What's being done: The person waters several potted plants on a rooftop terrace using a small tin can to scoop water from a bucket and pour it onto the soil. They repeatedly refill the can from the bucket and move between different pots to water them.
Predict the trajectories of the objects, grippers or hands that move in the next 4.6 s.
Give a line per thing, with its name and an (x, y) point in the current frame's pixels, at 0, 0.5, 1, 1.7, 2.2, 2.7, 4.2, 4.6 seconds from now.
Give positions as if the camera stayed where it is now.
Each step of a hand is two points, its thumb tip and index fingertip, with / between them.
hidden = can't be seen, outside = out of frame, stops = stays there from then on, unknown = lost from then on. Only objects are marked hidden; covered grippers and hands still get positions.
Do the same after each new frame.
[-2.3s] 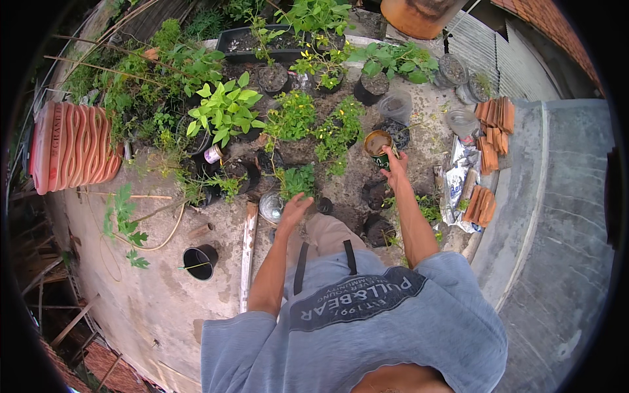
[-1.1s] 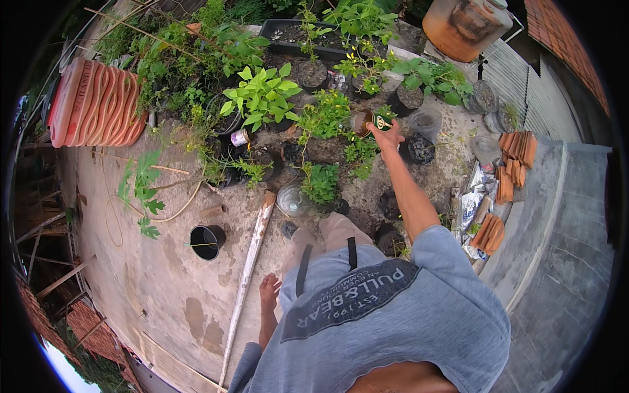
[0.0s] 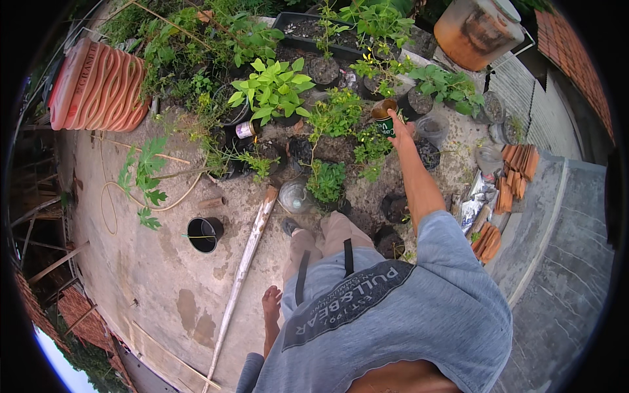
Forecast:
green tin can: (385, 117) (386, 136) (379, 127) (379, 117) (389, 132) (389, 119) (383, 108) (392, 117)
right hand: (388, 111)/(409, 125) (383, 134)/(409, 138) (382, 121)/(401, 131) (377, 115)/(402, 124) (384, 133)/(413, 132) (388, 117)/(412, 128) (375, 110)/(406, 107) (384, 117)/(414, 119)

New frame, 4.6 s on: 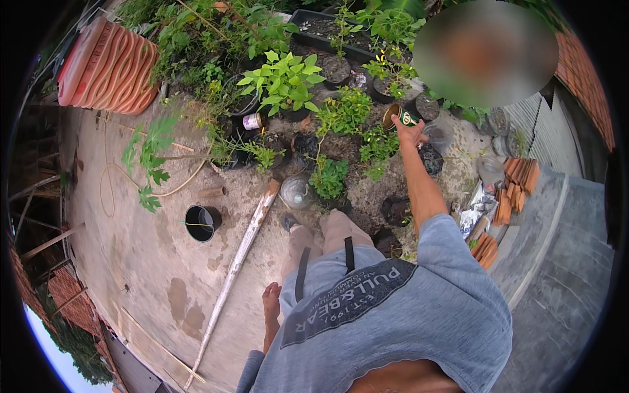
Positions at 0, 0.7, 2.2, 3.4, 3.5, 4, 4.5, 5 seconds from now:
green tin can: (400, 118) (401, 118) (346, 246) (270, 270) (249, 259) (204, 219) (208, 222) (197, 236)
left hand: (275, 284)/(276, 283) (268, 289)/(268, 288) (218, 266)/(221, 265) (189, 302)/(197, 302) (188, 293)/(193, 292) (188, 281)/(183, 275) stops
right hand: (392, 116)/(422, 121) (404, 110)/(409, 122) (358, 246)/(348, 247) (266, 273)/(286, 273) (244, 264)/(266, 260) (205, 229)/(204, 215) (208, 231)/(207, 217) (198, 237)/(205, 230)

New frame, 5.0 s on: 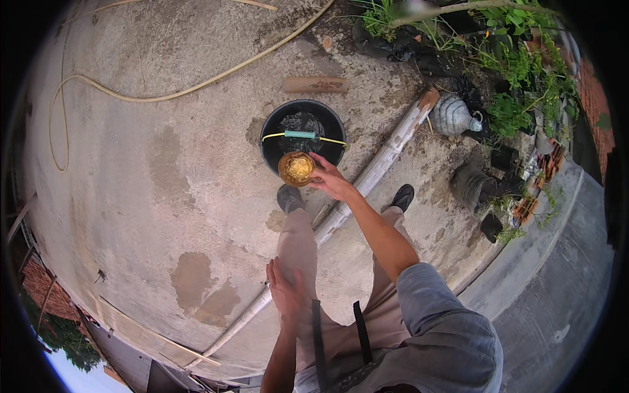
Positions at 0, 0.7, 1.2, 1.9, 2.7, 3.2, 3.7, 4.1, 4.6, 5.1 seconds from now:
green tin can: (297, 169) (485, 237) (547, 226) (569, 162) (570, 57) (560, 56) (551, 47) stops
left hand: (298, 271)/(277, 260) (479, 255)/(462, 215) (545, 235)/(540, 210) (569, 159)/(555, 137) (567, 70)/(550, 59) (565, 52)/(538, 42) (552, 52)/(525, 40) (554, 54)/(525, 38) (558, 53)/(534, 39) (554, 53)/(529, 37)
right hand: (309, 173)/(311, 155) (501, 262)/(491, 223) (548, 226)/(546, 220) (582, 177)/(569, 169) unknown

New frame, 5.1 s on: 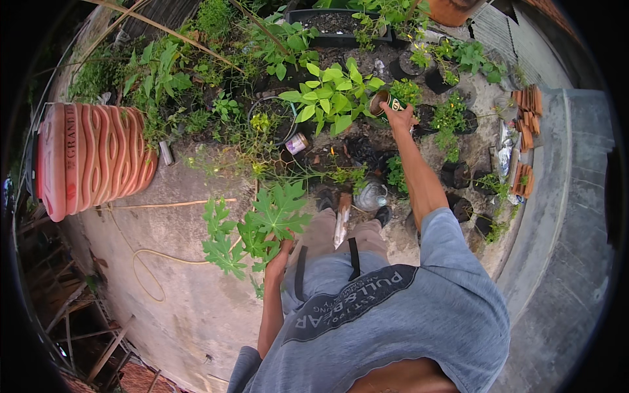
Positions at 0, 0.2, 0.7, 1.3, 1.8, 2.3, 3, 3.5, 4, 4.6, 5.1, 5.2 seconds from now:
green tin can: (386, 104) (385, 103) (389, 108) (392, 119) (419, 197) (440, 210) (446, 219) (432, 187) (401, 124) (407, 185) (397, 140) (394, 127)
left hand: (293, 239)/(288, 231) (293, 238)/(288, 229) (291, 237)/(286, 228) (292, 235)/(289, 228) (325, 222)/(322, 214) (318, 271)/(321, 273) (329, 267)/(330, 267) (312, 261)/(313, 261) (295, 267)/(295, 267) (296, 256)/(296, 254) (295, 261)/(297, 261) (296, 264)/(299, 265)
right hand: (380, 105)/(410, 106) (384, 99)/(409, 107) (385, 108)/(413, 112) (399, 116)/(406, 126) (429, 196)/(422, 196) (449, 213)/(446, 214) (450, 221)/(453, 222) (429, 191)/(448, 191) (404, 124)/(422, 131) (410, 182)/(421, 187) (388, 146)/(416, 139) (384, 136)/(413, 126)

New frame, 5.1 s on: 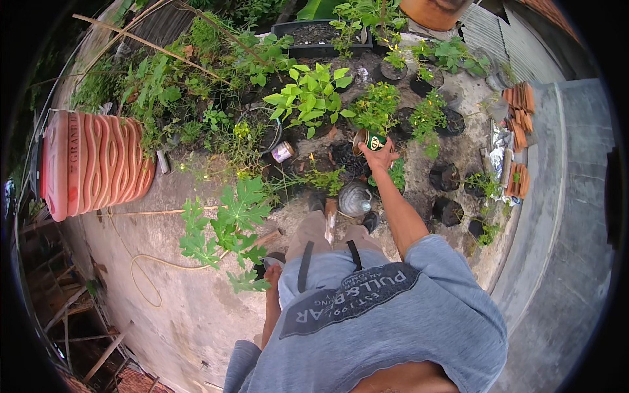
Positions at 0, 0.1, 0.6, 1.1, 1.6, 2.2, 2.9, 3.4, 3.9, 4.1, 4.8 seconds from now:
green tin can: (370, 141) (365, 129) (360, 102) (375, 158) (403, 96) (420, 76) (423, 213) (411, 240) (376, 255) (340, 258) (269, 268)
left hand: (276, 263)/(279, 263) (276, 265)/(281, 267) (277, 265)/(282, 270) (276, 261)/(278, 260) (276, 260)/(278, 260) (281, 265)/(282, 263) (281, 277)/(289, 275) (330, 328)/(333, 325) (288, 322)/(292, 320) (278, 298)/(279, 299) (279, 284)/(278, 282)
right hand: (360, 147)/(390, 139) (355, 138)/(386, 126) (352, 106)/(384, 102) (375, 151)/(395, 159) (388, 102)/(416, 91) (415, 77)/(442, 93) (428, 211)/(425, 218) (418, 236)/(411, 238) (376, 258)/(388, 249) (339, 265)/(356, 249) (271, 271)/(277, 257)

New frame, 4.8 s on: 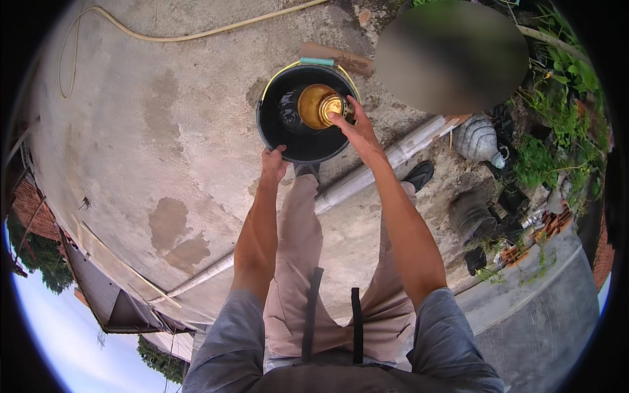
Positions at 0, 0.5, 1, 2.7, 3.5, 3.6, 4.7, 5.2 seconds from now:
green tin can: (321, 106) (414, 168) (510, 263) (604, 221) (605, 181) (605, 180) hidden (605, 186)
black bucket with yellow handle: (307, 114) (398, 189) (516, 264) (582, 187) (586, 221) (587, 221) (592, 219) (596, 211)
left hand: (284, 146)/(282, 140) (336, 214)/(336, 198) (485, 291)/(497, 266) (565, 228)/(564, 205) (565, 260)/(561, 249) (565, 261)/(561, 250) (575, 251)/(572, 243) (579, 244)/(577, 235)
right hand: (329, 117)/(349, 99) (406, 205)/(402, 181) (488, 279)/(521, 255) unknown

